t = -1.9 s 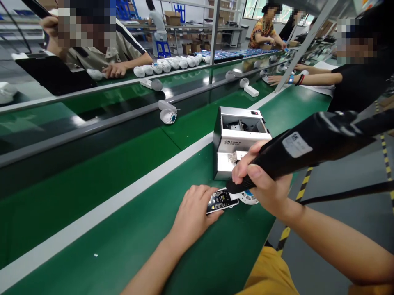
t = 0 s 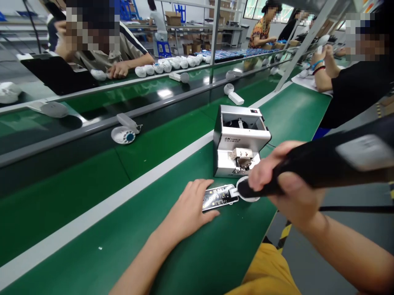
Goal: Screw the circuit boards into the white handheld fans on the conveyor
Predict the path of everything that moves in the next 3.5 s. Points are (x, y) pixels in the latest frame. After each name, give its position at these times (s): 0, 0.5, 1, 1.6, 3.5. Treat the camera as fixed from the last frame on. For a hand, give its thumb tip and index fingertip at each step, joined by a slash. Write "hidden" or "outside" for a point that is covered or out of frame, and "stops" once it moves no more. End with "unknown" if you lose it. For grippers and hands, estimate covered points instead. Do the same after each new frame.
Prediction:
black electric screwdriver: (329, 164) (337, 137) (272, 155) (290, 160) (313, 198)
white handheld fan: (229, 194) (243, 193) (233, 199) (239, 200) (233, 201)
left hand: (213, 210)/(213, 184) (222, 209)/(220, 191) (224, 210)/(218, 190) (226, 213)/(220, 193) (223, 211)/(222, 195)
right hand: (281, 174)/(284, 155) (281, 150)/(286, 136) (225, 175)/(231, 159) (269, 162)/(271, 144) (283, 213)/(274, 178)

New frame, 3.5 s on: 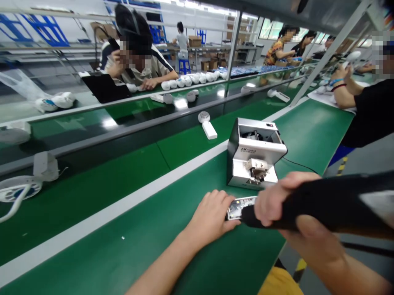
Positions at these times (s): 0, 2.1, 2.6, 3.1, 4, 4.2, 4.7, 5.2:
black electric screwdriver: (329, 206) hidden hidden hidden (363, 145) (335, 159) (300, 160) (361, 153)
white handheld fan: (249, 206) (63, 190) (63, 190) (63, 190) hidden hidden hidden hidden
white handheld fan: (207, 125) (236, 223) (237, 218) (247, 202) (252, 197) (249, 199) (245, 199) (250, 198)
left hand: (234, 219)/(234, 203) (212, 204)/(211, 206) (235, 221)/(231, 201) (237, 218)/(233, 195) (228, 213)/(230, 196) stops

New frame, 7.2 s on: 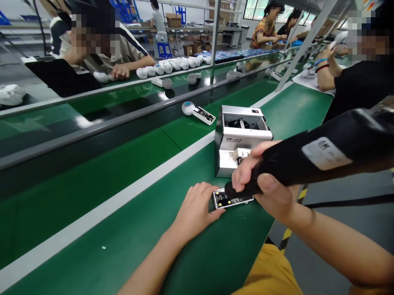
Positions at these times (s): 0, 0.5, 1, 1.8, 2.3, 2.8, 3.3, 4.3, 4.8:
black electric screwdriver: (311, 157) (272, 156) (269, 152) (362, 134) (316, 177) (301, 185) (286, 193) hidden hidden
white handheld fan: (240, 197) (235, 198) (234, 198) (248, 193) (231, 200) (221, 203) (219, 204) (55, 149) (88, 147)
left hand: (220, 210)/(219, 193) (222, 211)/(219, 191) (223, 211)/(219, 193) (221, 208)/(220, 191) (223, 210)/(220, 194) (223, 209)/(221, 196) (224, 209)/(222, 193) (141, 154)/(154, 156) (136, 161)/(139, 162)
right hand: (262, 176)/(259, 153) (228, 176)/(231, 158) (224, 173)/(229, 159) (311, 139)/(319, 125) (264, 196)/(261, 172) unknown

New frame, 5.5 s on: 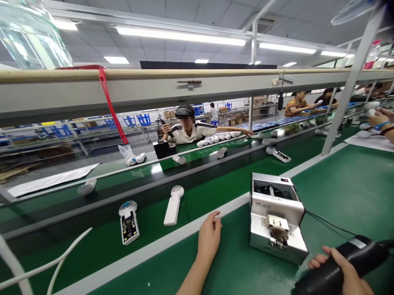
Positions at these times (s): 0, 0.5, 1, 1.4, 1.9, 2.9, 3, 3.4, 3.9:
black electric screwdriver: (339, 266) (335, 275) (336, 274) (336, 273) (335, 273) (338, 277) stops
left hand: (218, 218)/(220, 213) (239, 228)/(242, 223) (239, 228)/(244, 226) (237, 225)/(240, 223) (243, 233)/(248, 233) (243, 235)/(249, 234) (243, 235)/(249, 234) (244, 234)/(250, 233) (235, 199)/(233, 191)

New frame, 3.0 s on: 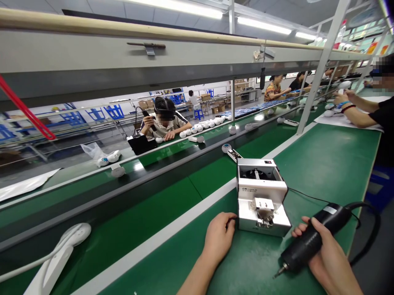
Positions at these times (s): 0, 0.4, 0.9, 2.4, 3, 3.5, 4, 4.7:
black electric screwdriver: (313, 239) (314, 238) (313, 239) (318, 242) (323, 239) (369, 230) (360, 195) (320, 194)
white handheld fan: (232, 152) (232, 152) (232, 152) (214, 269) (244, 289) (269, 255) (267, 245) (263, 245)
left hand: (232, 221)/(237, 218) (232, 221)/(238, 218) (222, 187)/(219, 180) (212, 279)/(212, 247) outside/(239, 264) (250, 271)/(251, 240) (253, 273)/(252, 247) (255, 275)/(253, 248)
right hand: (308, 218)/(305, 219) (309, 218)/(305, 219) (308, 219)/(305, 219) (312, 221)/(310, 222) (318, 221)/(316, 220) (329, 225)/(335, 212) (312, 196)/(322, 184) (280, 200)/(286, 187)

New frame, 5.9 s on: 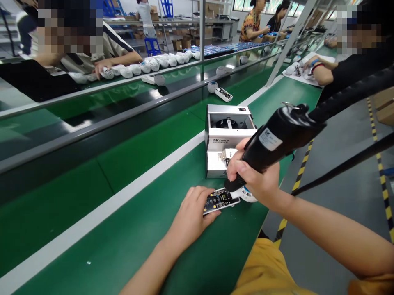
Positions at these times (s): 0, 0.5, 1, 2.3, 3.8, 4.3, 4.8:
black electric screwdriver: (271, 146) (268, 145) (268, 146) (314, 178) (264, 157) (303, 147) (314, 142)
white handheld fan: (229, 198) (229, 199) (230, 198) (228, 198) (233, 199) (239, 194) (240, 193)
right hand: (231, 164)/(238, 149) (228, 165)/(234, 150) (233, 166)/(239, 147) (262, 187)/(269, 172) (218, 173)/(227, 159) (250, 152)/(261, 135) (259, 148)/(271, 135)

